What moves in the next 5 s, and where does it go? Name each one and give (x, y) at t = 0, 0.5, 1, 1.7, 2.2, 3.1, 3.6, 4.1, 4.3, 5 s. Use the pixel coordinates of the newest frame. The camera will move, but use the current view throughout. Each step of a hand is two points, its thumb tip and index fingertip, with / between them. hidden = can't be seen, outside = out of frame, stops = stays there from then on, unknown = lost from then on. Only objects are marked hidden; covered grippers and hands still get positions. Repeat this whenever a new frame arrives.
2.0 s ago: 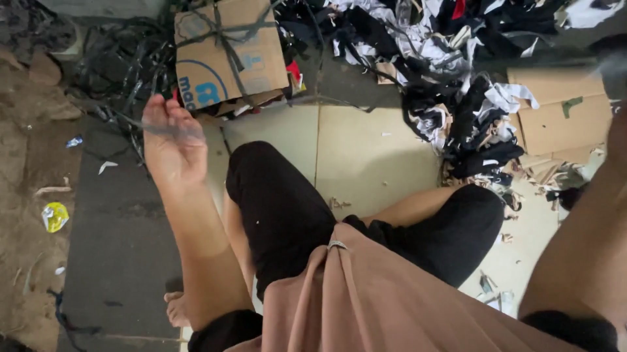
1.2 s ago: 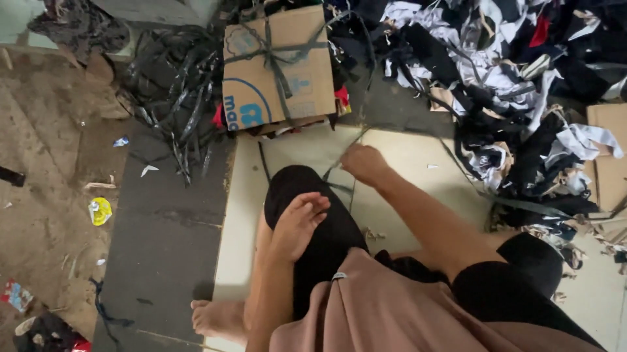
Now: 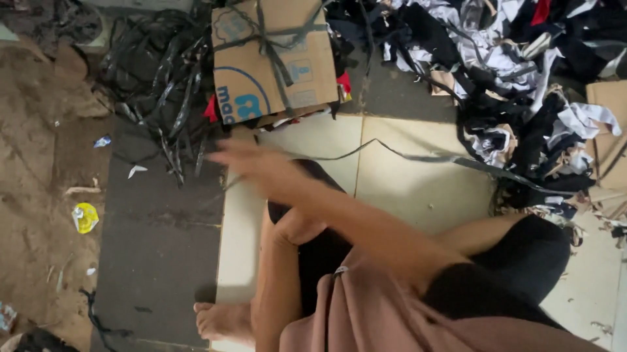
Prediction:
long black plastic strap: (431, 158) (468, 158) stops
long black plastic strap: hidden hidden hidden (181, 119) (308, 117) (483, 100) (438, 168) (438, 148) (422, 103) (426, 132)
left hand: (341, 204)/(351, 195) (346, 156)/(350, 146) (325, 139)/(326, 126) (166, 147)/(173, 131) (332, 128)/(338, 112) (450, 188)/(446, 184) (416, 225)/(399, 203) (439, 175)/(428, 148) (447, 169)/(431, 144) (457, 177)/(449, 154)
right hand: (254, 170)/(211, 159) (380, 149)/(383, 126) (185, 113)/(161, 109) (184, 119)/(190, 118) (347, 112)/(338, 113) (501, 48)/(500, 51) (443, 135)/(469, 100) (438, 188)/(444, 161) (427, 197)/(428, 178) (408, 225)/(407, 222)

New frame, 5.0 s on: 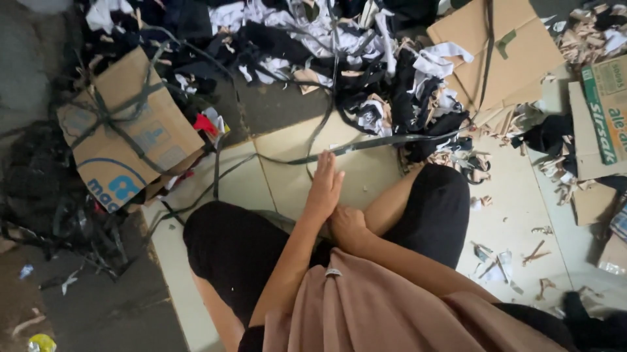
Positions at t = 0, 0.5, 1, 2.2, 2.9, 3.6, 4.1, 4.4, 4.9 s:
long black plastic strap: (316, 135) (312, 178) (306, 186) (224, 141) (322, 147) (310, 148) (329, 186) (297, 139) (309, 151)
left hand: (343, 172)/(332, 153) (420, 165)/(414, 139) (322, 213)/(316, 198) (246, 197)/(250, 195) (249, 273)/(241, 256) (306, 195)/(292, 175) (294, 197)/(280, 175) (297, 194)/(285, 175) (297, 181)/(289, 164)
right hand: (337, 224)/(337, 221) (399, 211)/(400, 204) (347, 167)/(350, 161) (223, 52)/(228, 105) (321, 163)/(323, 149) (322, 170)/(311, 152) (290, 142)/(284, 103) (280, 112)/(278, 106) (292, 157)/(288, 151)

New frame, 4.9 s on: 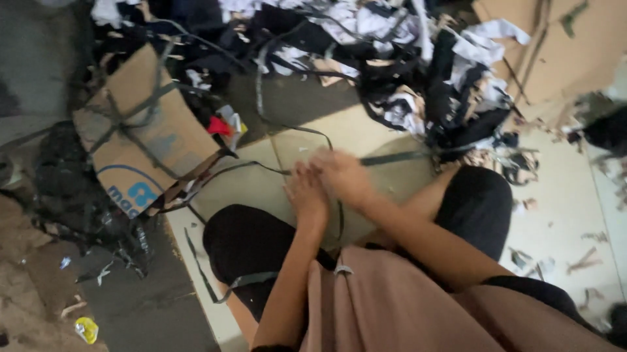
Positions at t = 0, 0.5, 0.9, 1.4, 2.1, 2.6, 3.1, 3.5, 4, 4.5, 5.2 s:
plain square cardboard sheet: (558, 29) (558, 29) (558, 29) (558, 29) (563, 12) outside (375, 96) (341, 158) (334, 166) (331, 175) (333, 176)
left hand: (318, 187)/(309, 168) (324, 208)/(324, 187) (475, 156)/(484, 130) (515, 113)/(538, 77) (517, 130)/(527, 97) (494, 141)/(501, 123) (286, 159)/(288, 136) (307, 208)/(286, 192) (316, 211)/(299, 193) (331, 220)/(318, 189) (421, 171)/(412, 163)
right hand: (313, 164)/(308, 156) (315, 201)/(309, 187) (477, 155)/(482, 131) (524, 108)/(537, 72) (594, 57)/(608, 66) outside (462, 96)/(459, 92) (385, 138)/(391, 129) (344, 213)/(333, 181) (349, 212)/(336, 181) (414, 184)/(413, 176)

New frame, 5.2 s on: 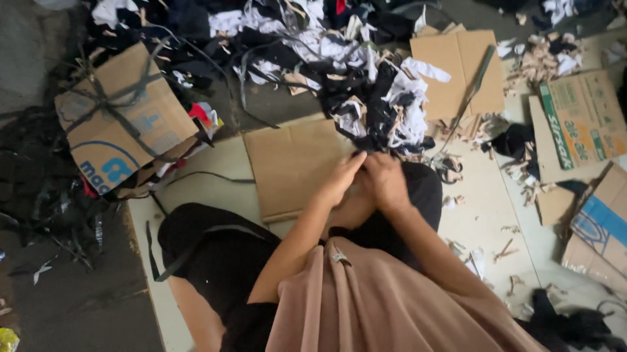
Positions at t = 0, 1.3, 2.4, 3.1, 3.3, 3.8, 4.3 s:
rounded black fabric piece: (370, 152) (288, 163) stops
dark navy fabric strip: hidden hidden (377, 87) (423, 71) (388, 133) (352, 176) (302, 176)
left hand: (367, 152)/(361, 153) (264, 201)/(258, 190) (290, 201)/(278, 174) (339, 160)/(324, 134) (372, 163)/(361, 121) (348, 181)/(340, 160) (299, 164)/(294, 154)
right hand: (364, 171)/(362, 163) (305, 200)/(300, 190) (349, 130)/(352, 110) (443, 54)/(440, 53) (402, 102)/(402, 109) (367, 130)/(370, 129) (316, 191)/(318, 186)

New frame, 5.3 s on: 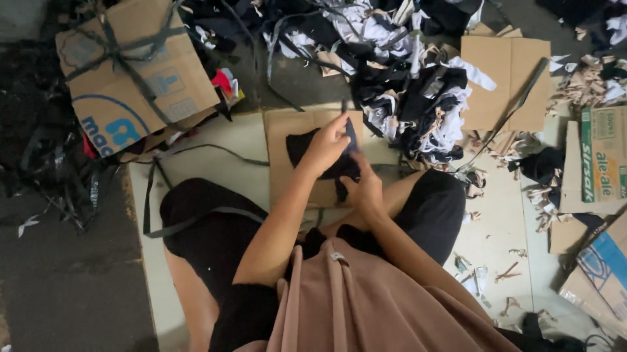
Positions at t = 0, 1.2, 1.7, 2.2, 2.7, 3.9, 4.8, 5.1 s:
irregular black fabric scrap: hidden hidden (406, 119) (320, 153) (311, 143) (313, 132) (289, 176) (289, 177)
left hand: (348, 141)/(346, 114) (342, 196)/(338, 168) (391, 157)/(382, 123) (302, 160)/(318, 139) (302, 194)/(301, 182) (286, 175)/(281, 168) (302, 208)/(286, 181) (308, 219)/(294, 190)
right hand: (341, 180)/(354, 151) (393, 123)/(399, 94) (414, 114)/(411, 112) (337, 207)/(323, 193) (348, 111)/(307, 130) (336, 96)/(337, 97) (302, 185)/(301, 156) (302, 185)/(303, 160)

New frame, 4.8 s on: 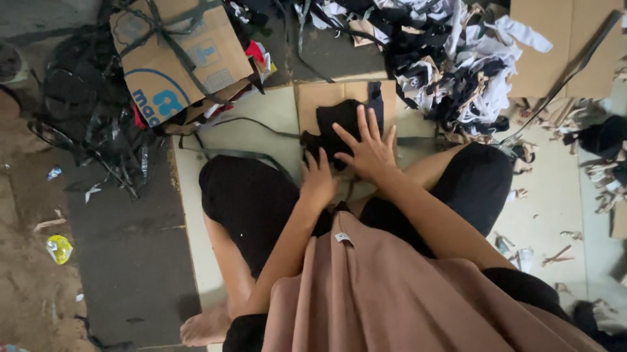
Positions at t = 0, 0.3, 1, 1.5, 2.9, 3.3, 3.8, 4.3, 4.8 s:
small white fabric scrap: hidden hidden hidden hidden hidden (419, 72) (446, 74) (328, 121) (328, 125)
left hand: (334, 178)/(319, 151) (340, 191)/(326, 162) (356, 169)/(345, 136) (420, 136)/(429, 96) (406, 109)/(395, 103) (392, 97)/(381, 81) (443, 96)/(439, 64) (326, 118)/(328, 108) (293, 122)/(297, 109)
right hand: (335, 154)/(334, 125) (335, 156)/(336, 131) (344, 152)/(341, 125) (435, 114)/(445, 84) (471, 94)/(469, 92) (427, 73)/(428, 55) (443, 79)/(447, 76) (358, 99)/(353, 103) (328, 124)/(335, 115)

